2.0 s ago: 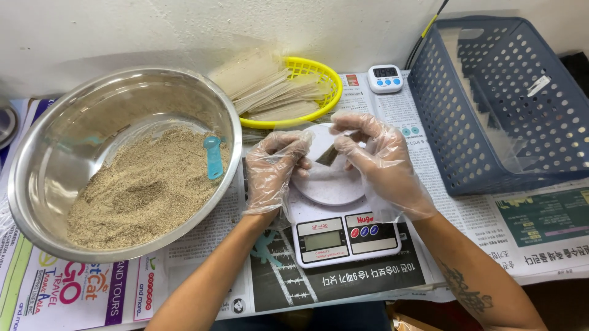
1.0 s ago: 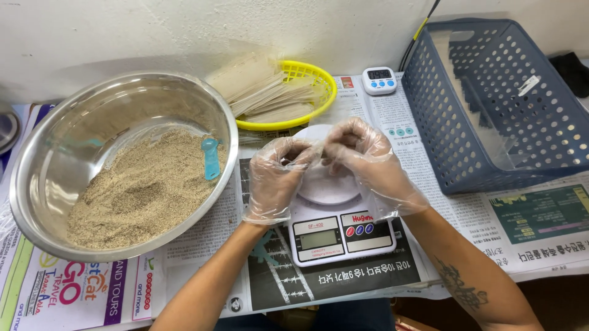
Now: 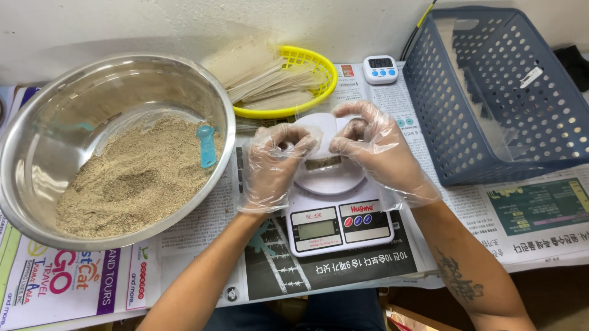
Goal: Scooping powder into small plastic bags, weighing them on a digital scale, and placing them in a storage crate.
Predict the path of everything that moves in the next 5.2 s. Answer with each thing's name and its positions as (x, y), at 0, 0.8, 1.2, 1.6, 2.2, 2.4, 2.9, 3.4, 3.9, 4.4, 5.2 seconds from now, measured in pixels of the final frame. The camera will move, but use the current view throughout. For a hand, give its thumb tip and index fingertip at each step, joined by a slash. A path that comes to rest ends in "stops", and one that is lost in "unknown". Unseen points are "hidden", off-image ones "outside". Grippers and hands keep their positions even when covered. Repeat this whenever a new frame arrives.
left hand: (316, 135)/(308, 131) (315, 153)/(293, 115) (319, 159)/(298, 116) (306, 140)/(285, 111) (289, 127)/(281, 110) (285, 120)/(287, 113) (294, 126)/(287, 113) (302, 128)/(290, 113) (302, 131)/(295, 115) (316, 144)/(302, 121) (306, 130)/(301, 158)
right hand: (328, 147)/(333, 115) (337, 141)/(347, 140) (350, 183)/(348, 184) (353, 243)/(344, 222) (336, 247)/(346, 227) (332, 217)/(344, 195) (328, 125)/(332, 115) (338, 117)/(338, 119) (311, 156)/(318, 110) (313, 155)/(324, 126) (347, 121)/(351, 121)

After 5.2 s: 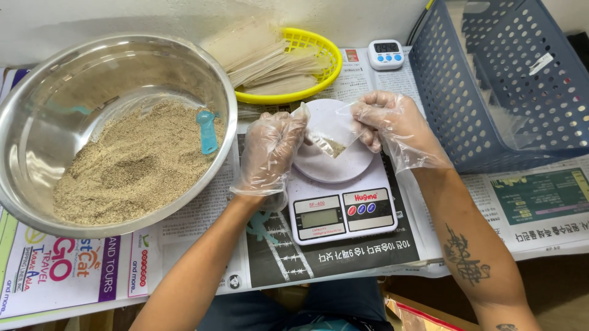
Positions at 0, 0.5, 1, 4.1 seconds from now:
small clear plastic bag of powder: (331, 133) (336, 132) (333, 135) (343, 130)
left hand: (311, 118)/(306, 147) (319, 122)/(302, 149) (319, 129)/(309, 142) (333, 121)/(328, 122)
right hand: (353, 109)/(357, 110) (358, 109)/(357, 110) (355, 104)/(356, 102) (486, 254)/(479, 256)

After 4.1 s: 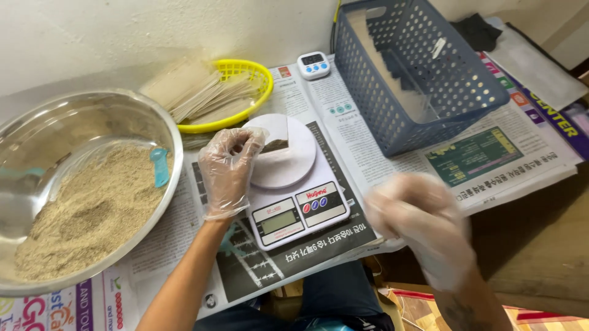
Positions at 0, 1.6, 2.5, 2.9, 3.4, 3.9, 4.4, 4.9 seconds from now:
small clear plastic bag of powder: (274, 138) (316, 123) (153, 105) (154, 116) (89, 168) (52, 166) (9, 188) (7, 154)
left hand: (261, 132)/(259, 133) (307, 112)/(299, 118) (182, 117)/(176, 127) (152, 118)/(150, 129) (89, 155)/(91, 160) (10, 146)/(51, 151) outside (28, 174)/(5, 163)

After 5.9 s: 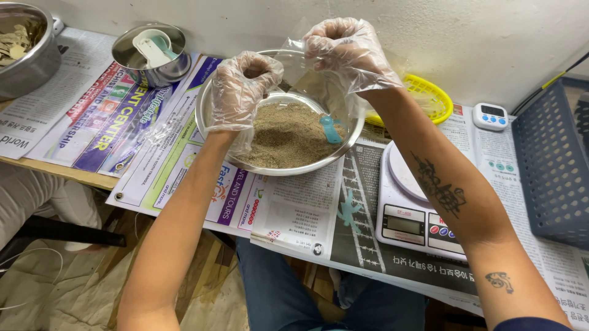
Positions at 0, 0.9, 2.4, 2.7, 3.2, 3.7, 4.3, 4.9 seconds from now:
small clear plastic bag of powder: (287, 66) (297, 76) (313, 75) (307, 81) (302, 87) (303, 87) (304, 85) (307, 71)
left hand: (284, 71)/(279, 67) (299, 88)/(312, 80) (323, 78)/(314, 79) (313, 65)/(321, 60) (309, 70)/(300, 75) (304, 68)/(311, 81) (307, 74)/(315, 81) (317, 90)/(306, 61)
right hand: (306, 42)/(313, 44) (308, 63)/(310, 50) (311, 57)/(316, 45) (325, 48)/(321, 48) (302, 59)/(307, 54) (308, 55)/(305, 48) (313, 61)/(313, 59) (318, 44)/(321, 62)

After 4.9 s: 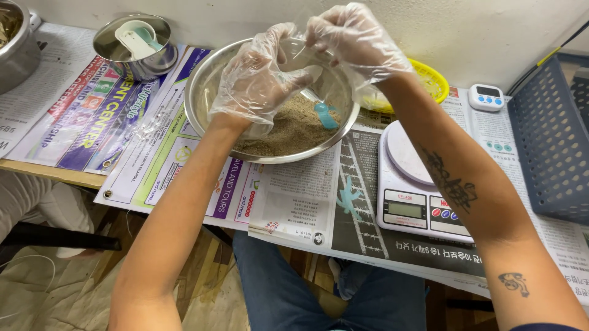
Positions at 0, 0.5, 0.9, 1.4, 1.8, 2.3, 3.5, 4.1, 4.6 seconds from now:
small clear plastic bag of powder: (296, 61) (294, 59) (292, 56) (285, 56) (268, 52) (273, 62) (271, 63) (276, 70) (281, 79)
blue plastic measuring scoop: (325, 115) (325, 115) (325, 115) (325, 115) (324, 116) (325, 103) (290, 57) (291, 68) (297, 80)
left hand: (308, 80)/(295, 51) (313, 87)/(284, 43) (296, 71)/(279, 49) (279, 73)/(270, 54) (248, 64)/(206, 60) (266, 71)/(254, 49) (250, 62)/(246, 32) (260, 67)/(261, 72) (263, 70)/(260, 75)
right hand: (307, 31)/(311, 50) (302, 41)/(305, 55) (299, 60)/(291, 62) (322, 54)/(319, 31) (322, 138)/(355, 125) (338, 71)/(355, 89) (331, 43)/(321, 46) (324, 64)/(315, 68) (327, 81)/(330, 81)

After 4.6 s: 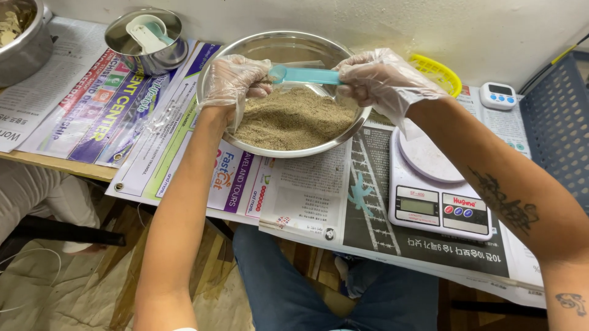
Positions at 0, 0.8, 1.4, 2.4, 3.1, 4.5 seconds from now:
small clear plastic bag of powder: (290, 74) (273, 27) (561, 82) outside outside outside
blue plastic measuring scoop: (306, 75) (333, 113) stops
left hand: (272, 64)/(269, 69) (254, 42)/(258, 42) (531, 114)/(510, 112) outside outside/(586, 76) outside
right hand: (337, 76)/(340, 76) (348, 109)/(368, 123) (568, 81)/(564, 90) outside outside outside

